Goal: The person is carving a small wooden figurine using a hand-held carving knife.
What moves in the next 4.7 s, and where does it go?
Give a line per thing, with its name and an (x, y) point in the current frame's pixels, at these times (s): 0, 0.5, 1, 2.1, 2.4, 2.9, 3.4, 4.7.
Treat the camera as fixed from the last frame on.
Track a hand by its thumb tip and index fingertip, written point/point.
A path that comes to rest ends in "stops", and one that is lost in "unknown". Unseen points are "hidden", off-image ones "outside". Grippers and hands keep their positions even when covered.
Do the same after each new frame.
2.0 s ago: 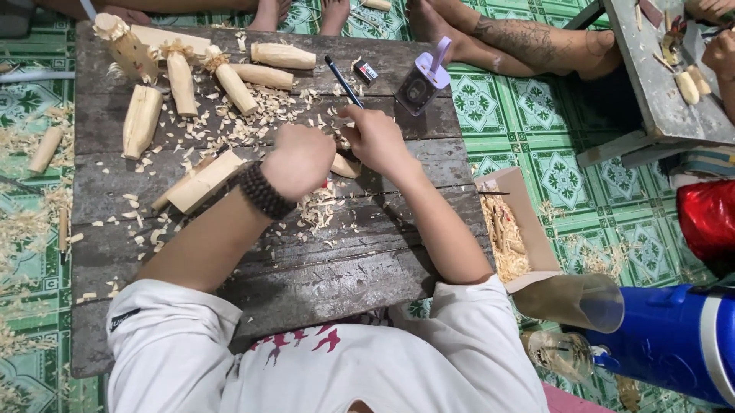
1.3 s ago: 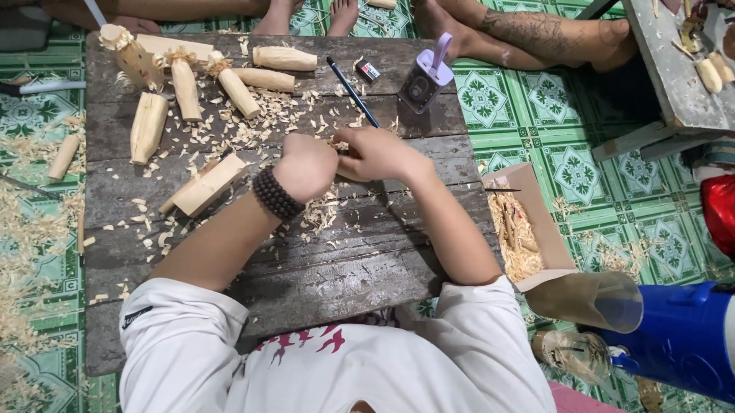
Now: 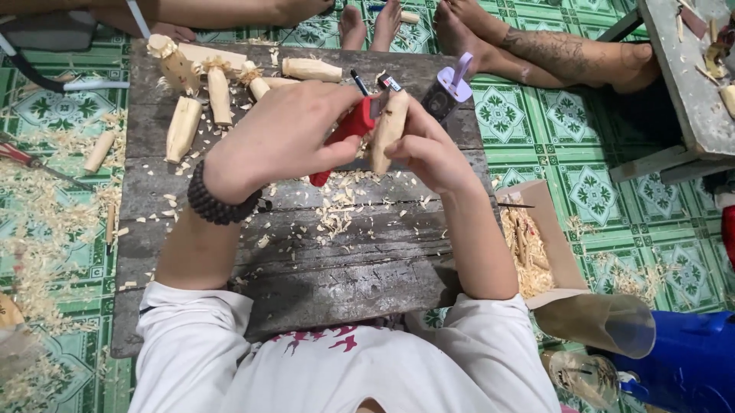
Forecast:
red utility knife: (348, 133) (378, 135) (375, 144) (330, 211) (331, 213) (336, 211) stops
small tapered wooden figurine blank: (388, 132) (413, 122) (399, 128) (350, 192) (353, 194) (355, 189) stops
left hand: (353, 139)/(348, 119) (376, 147)/(388, 106) (363, 157)/(374, 126) (317, 222)/(317, 204) stops
right hand: (389, 150)/(375, 108) (392, 154)/(390, 106) (366, 161)/(380, 111) (322, 222)/(333, 176) (324, 228)/(336, 178) (323, 222)/(344, 158) (324, 218)/(342, 164) (322, 217)/(334, 172)

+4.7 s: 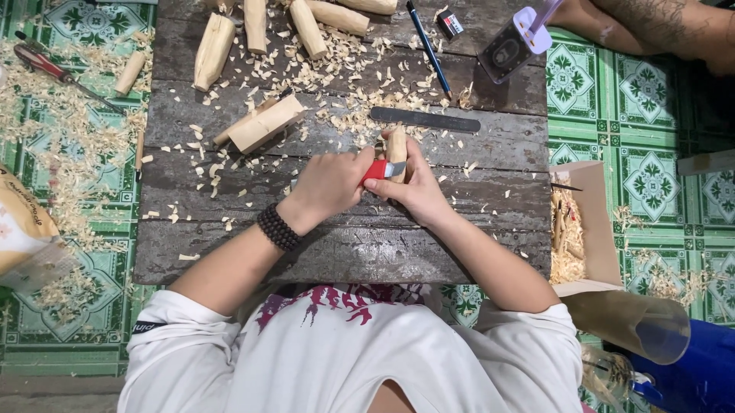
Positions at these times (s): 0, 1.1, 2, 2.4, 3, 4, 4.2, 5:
left hand: (356, 182)/(360, 163) (358, 177)/(365, 156) (363, 188)/(369, 165) (361, 183)/(366, 163) (360, 182)/(364, 159) (358, 184)/(362, 160) (357, 184)/(363, 160) (357, 179)/(362, 147)
right hand: (363, 184)/(381, 133) (367, 178)/(382, 142) (367, 188)/(382, 140) (366, 187)/(381, 148) (364, 177)/(384, 139) (361, 179)/(384, 141) (357, 184)/(392, 133) (360, 178)/(383, 137)

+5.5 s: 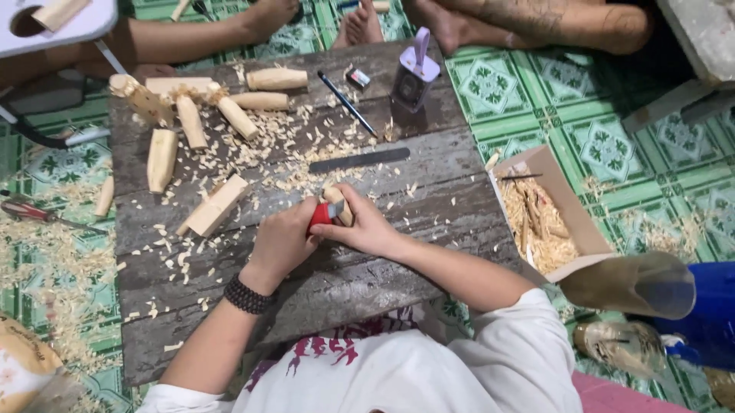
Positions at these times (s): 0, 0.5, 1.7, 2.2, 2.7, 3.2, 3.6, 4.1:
red utility knife: (320, 216) (322, 219) (314, 210) (306, 208) (320, 221) (320, 209) (327, 223) (326, 210)
left hand: (317, 233)/(315, 204) (317, 235)/(312, 211) (313, 223)/(302, 210) (304, 223)/(296, 206) (316, 234)/(309, 213) (319, 230)/(306, 209) (317, 244)/(313, 211) (315, 223)/(308, 212)

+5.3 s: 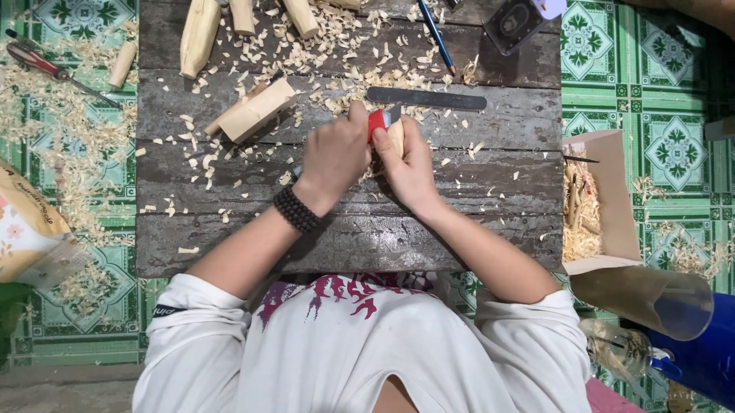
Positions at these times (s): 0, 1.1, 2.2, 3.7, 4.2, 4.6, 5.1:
red utility knife: (377, 123) (339, 133) (334, 125) (310, 118) (346, 116) (242, 101) (363, 128)
small tapered wooden figurine blank: (395, 139) (437, 127) (394, 177) (444, 135) (413, 139) (411, 140) (411, 146)
left hand: (365, 125)/(356, 125) (363, 124)/(360, 125) (327, 108)/(367, 123) (323, 107)/(345, 126) (370, 133)/(364, 151) (277, 98)/(290, 115) (377, 159)/(396, 140)
right hand: (375, 131)/(379, 123) (437, 114)/(423, 102) (372, 193)/(379, 168) (406, 148)/(415, 125) (397, 152)/(407, 137) stops

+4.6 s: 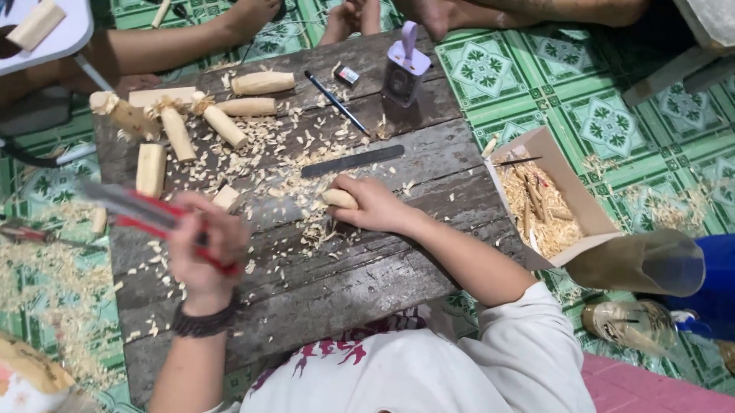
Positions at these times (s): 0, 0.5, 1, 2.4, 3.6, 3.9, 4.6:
red utility knife: (161, 220) (285, 206) (263, 198) (272, 203) (274, 206) (286, 214) (323, 220)
small tapered wooden figurine blank: (340, 200) (341, 204) (337, 204) (363, 179) (341, 214) (362, 194) (346, 196)
left hand: (191, 209)/(207, 218) (305, 227)/(317, 206) (286, 209)/(299, 201) (292, 221)/(291, 227) (296, 222)/(291, 232) (304, 228)/(301, 220) (314, 238)/(303, 226)
right hand: (329, 214)/(331, 195) (330, 217)/(332, 200) (329, 217)/(332, 201) (345, 183)/(346, 174) (338, 197)/(323, 187) (341, 209)/(331, 187) (322, 239)/(324, 190)

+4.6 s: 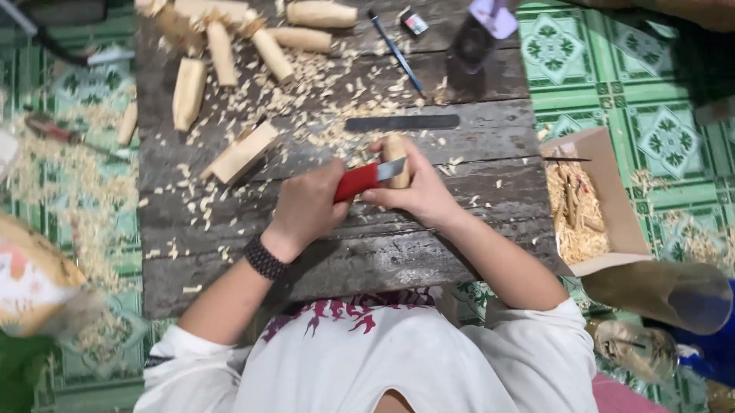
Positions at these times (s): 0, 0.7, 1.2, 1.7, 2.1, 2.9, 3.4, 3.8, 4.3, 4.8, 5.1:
red utility knife: (359, 180) (358, 181) (360, 182) (358, 180) (356, 177) (350, 174) (319, 157) (337, 175) (344, 182) (352, 181) (354, 177)
small tapered wooden figurine blank: (395, 161) (400, 161) (395, 160) (397, 159) (394, 159) (393, 157) (372, 171) (385, 164) (385, 155) stops
left hand: (347, 197)/(338, 182) (341, 196)/(338, 175) (336, 198)/(333, 179) (339, 197)/(334, 178) (336, 193)/(331, 178) (334, 198)/(323, 175) (315, 184)/(302, 162) (326, 200)/(320, 177) (330, 202)/(323, 182) (332, 198)/(326, 182) (332, 195)/(327, 180)
right hand: (362, 201)/(372, 148) (362, 190)/(381, 145) (361, 189)/(378, 151) (360, 185)/(379, 145) (360, 181)/(377, 151) (357, 180)/(380, 145) (344, 183)/(359, 164) (350, 200)/(364, 132) (350, 197)/(368, 129) (347, 188)/(368, 134) (350, 180)/(369, 134)

